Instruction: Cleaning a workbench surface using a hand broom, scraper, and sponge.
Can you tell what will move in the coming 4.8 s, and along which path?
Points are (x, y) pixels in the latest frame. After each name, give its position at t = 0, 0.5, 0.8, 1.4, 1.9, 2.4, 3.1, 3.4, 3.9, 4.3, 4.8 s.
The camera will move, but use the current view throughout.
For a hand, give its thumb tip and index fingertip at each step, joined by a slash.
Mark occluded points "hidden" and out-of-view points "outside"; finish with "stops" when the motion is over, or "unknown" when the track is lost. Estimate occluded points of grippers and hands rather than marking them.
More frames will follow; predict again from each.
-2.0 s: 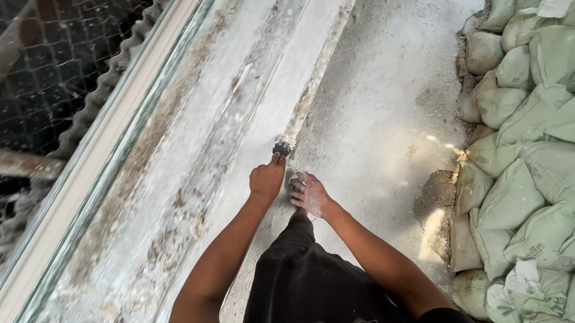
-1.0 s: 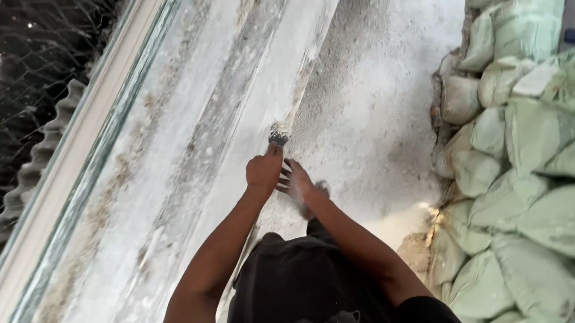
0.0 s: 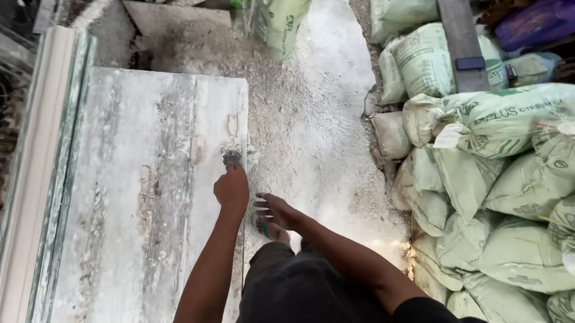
metal putty knife with purple patterned handle: (232, 161) (234, 198) (235, 171) (240, 171) (251, 144) (239, 125) (223, 103) (222, 205) (210, 125) (213, 103) (243, 105)
left hand: (235, 179)/(235, 167) (238, 236)/(235, 206) (238, 198)/(237, 177) (242, 195)/(242, 178) (257, 166)/(253, 150) (241, 149)/(241, 133) (233, 124)/(227, 109) (225, 237)/(224, 212) (216, 152)/(213, 132) (217, 117)/(214, 104) (255, 119)/(250, 111)
right hand: (262, 194)/(256, 194) (252, 174)/(249, 177) (253, 157)/(250, 164) (262, 149)/(255, 160) (273, 112)/(265, 124) (267, 99)/(267, 97) (249, 95)/(242, 84) (242, 94)/(239, 79) (245, 96)/(243, 83) (246, 94)/(243, 80) (247, 69)/(244, 74)

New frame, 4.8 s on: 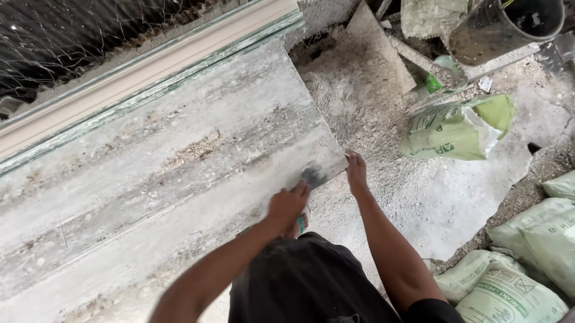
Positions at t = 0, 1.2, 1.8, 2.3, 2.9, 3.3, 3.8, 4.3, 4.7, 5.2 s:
metal putty knife with purple patterned handle: (309, 179) (211, 272) outside outside outside outside outside outside outside outside
left hand: (301, 197)/(306, 188) (223, 289)/(214, 280) outside outside outside outside outside outside outside outside
right hand: (354, 152)/(349, 150) (245, 200)/(240, 189) (89, 305)/(78, 284) outside outside outside outside outside outside outside

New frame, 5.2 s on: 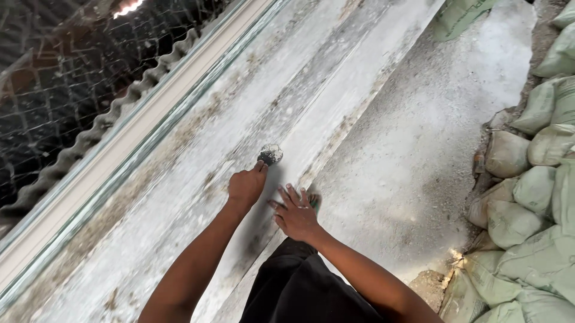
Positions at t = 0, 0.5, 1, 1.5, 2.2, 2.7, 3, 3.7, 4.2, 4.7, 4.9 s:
metal putty knife with purple patterned handle: (266, 159) (311, 95) (350, 58) (392, 12) (386, 13) outside (358, 85) outside outside outside outside
left hand: (255, 177)/(263, 166) (301, 111)/(308, 102) (343, 70)/(347, 65) (386, 23)/(389, 20) (378, 32)/(385, 18) (393, 14)/outside (371, 95)/(358, 91) outside outside outside outside
right hand: (275, 215)/(270, 200) (319, 144)/(315, 131) (352, 93)/(352, 81) (395, 44)/(393, 35) (399, 26)/(399, 9) (398, 26)/(398, 8) (371, 46)/(365, 34) (279, 230)/(270, 235) outside outside outside

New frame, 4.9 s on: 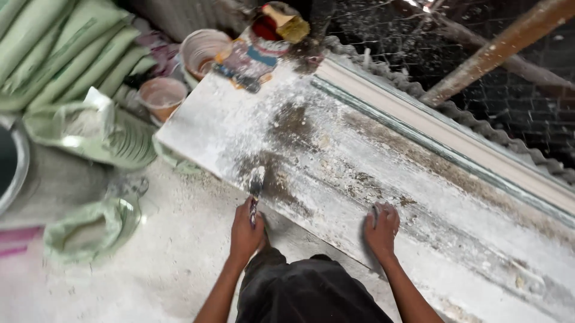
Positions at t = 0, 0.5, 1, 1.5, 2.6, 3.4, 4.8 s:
metal putty knife with purple patterned handle: (255, 190) (285, 139) (290, 101) (383, 144) (442, 175) (423, 209) (498, 272)
left hand: (258, 216)/(253, 195) (262, 149)/(275, 142) (263, 107)/(278, 103) (367, 143)/(377, 147) (421, 169)/(430, 176) (396, 205)/(411, 209) (475, 268)/(490, 273)
right hand: (369, 216)/(376, 204) (370, 207)/(382, 198) (374, 207)/(386, 198) (381, 209)/(390, 199) (420, 241)/(442, 237) (503, 287)/(517, 278) outside

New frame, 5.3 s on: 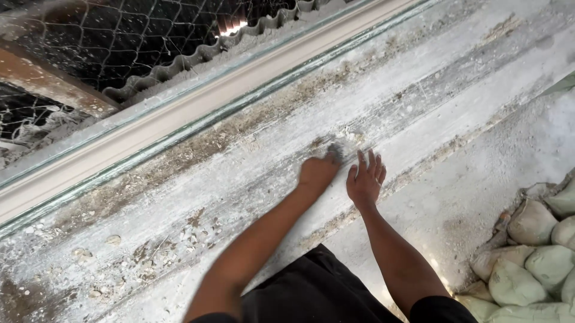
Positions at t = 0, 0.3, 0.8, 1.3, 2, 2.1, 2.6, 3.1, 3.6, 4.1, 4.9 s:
metal putty knife with purple patterned handle: (333, 153) (235, 186) (315, 149) (418, 94) (431, 105) (433, 89) (386, 223) outside outside (333, 265) (267, 268)
left hand: (326, 167)/(329, 169) (215, 214)/(225, 200) (299, 165)/(310, 159) (414, 105)/(412, 107) (431, 121)/(429, 118) (433, 101)/(429, 103) (395, 238)/(376, 225) outside outside/(363, 321) (346, 271)/(343, 268) (278, 285)/(273, 279)
right hand: (353, 168)/(360, 152) (354, 168)/(363, 153) (358, 171)/(369, 153) (434, 131)/(443, 113) (446, 124)/(452, 107) (439, 128)/(444, 116) (440, 132)/(431, 122) (364, 242)/(353, 241) (372, 205)/(365, 206) (359, 187)/(352, 189) (340, 233)/(334, 226)

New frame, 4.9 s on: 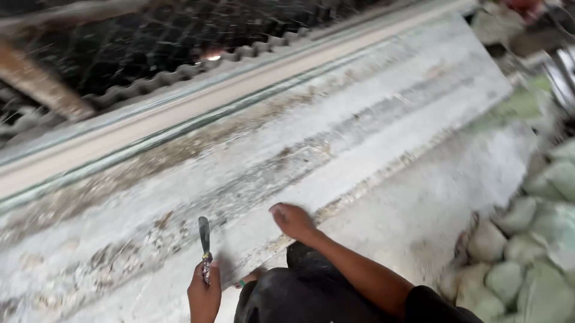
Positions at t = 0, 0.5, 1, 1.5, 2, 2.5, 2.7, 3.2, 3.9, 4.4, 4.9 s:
metal putty knife with purple patterned handle: (206, 251) (256, 228) (246, 238) (209, 256) outside outside outside outside outside outside outside
left hand: (215, 266)/(212, 265) (258, 242)/(254, 232) (246, 260)/(242, 245) (209, 275)/(212, 277) outside outside outside outside outside outside outside
right hand: (276, 215)/(272, 212) (316, 204)/(330, 184) (314, 203)/(327, 184) (292, 203)/(288, 189) (172, 243)/(172, 250) outside outside outside outside outside outside

